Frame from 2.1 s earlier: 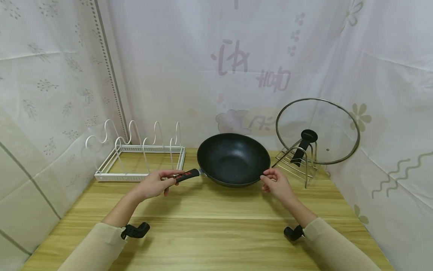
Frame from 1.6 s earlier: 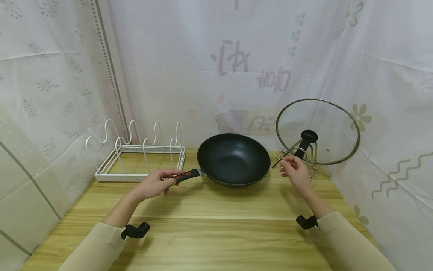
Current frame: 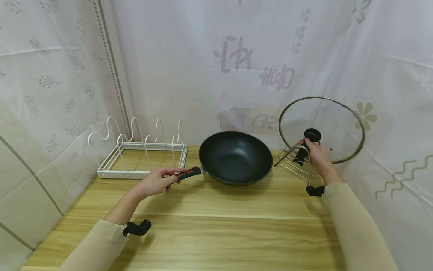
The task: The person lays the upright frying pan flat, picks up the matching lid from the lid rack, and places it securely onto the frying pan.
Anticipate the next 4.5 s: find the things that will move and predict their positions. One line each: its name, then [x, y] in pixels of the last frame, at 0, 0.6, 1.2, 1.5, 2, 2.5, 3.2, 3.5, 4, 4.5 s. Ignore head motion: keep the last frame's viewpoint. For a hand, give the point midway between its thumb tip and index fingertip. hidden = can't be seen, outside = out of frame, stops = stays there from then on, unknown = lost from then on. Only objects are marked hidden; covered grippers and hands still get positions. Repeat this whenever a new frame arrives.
glass lid with black handle: [321, 130] [322, 130] [321, 130] [323, 129] [330, 122] [338, 111] [339, 94] [330, 96] [320, 100] [313, 108]
right hand: [298, 141] [297, 138] [297, 138] [300, 136] [305, 133] [310, 124] [314, 113] [313, 112] [308, 113] [304, 116]

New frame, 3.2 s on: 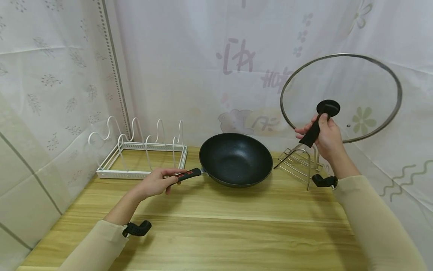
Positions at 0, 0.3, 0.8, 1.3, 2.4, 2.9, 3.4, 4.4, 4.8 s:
glass lid with black handle: [340, 99] [332, 100] [321, 104] [314, 112] [304, 126] [294, 130] [283, 138] [266, 154] [261, 155]
right hand: [315, 116] [314, 116] [309, 117] [305, 120] [295, 127] [288, 128] [278, 134] [262, 145] [256, 144]

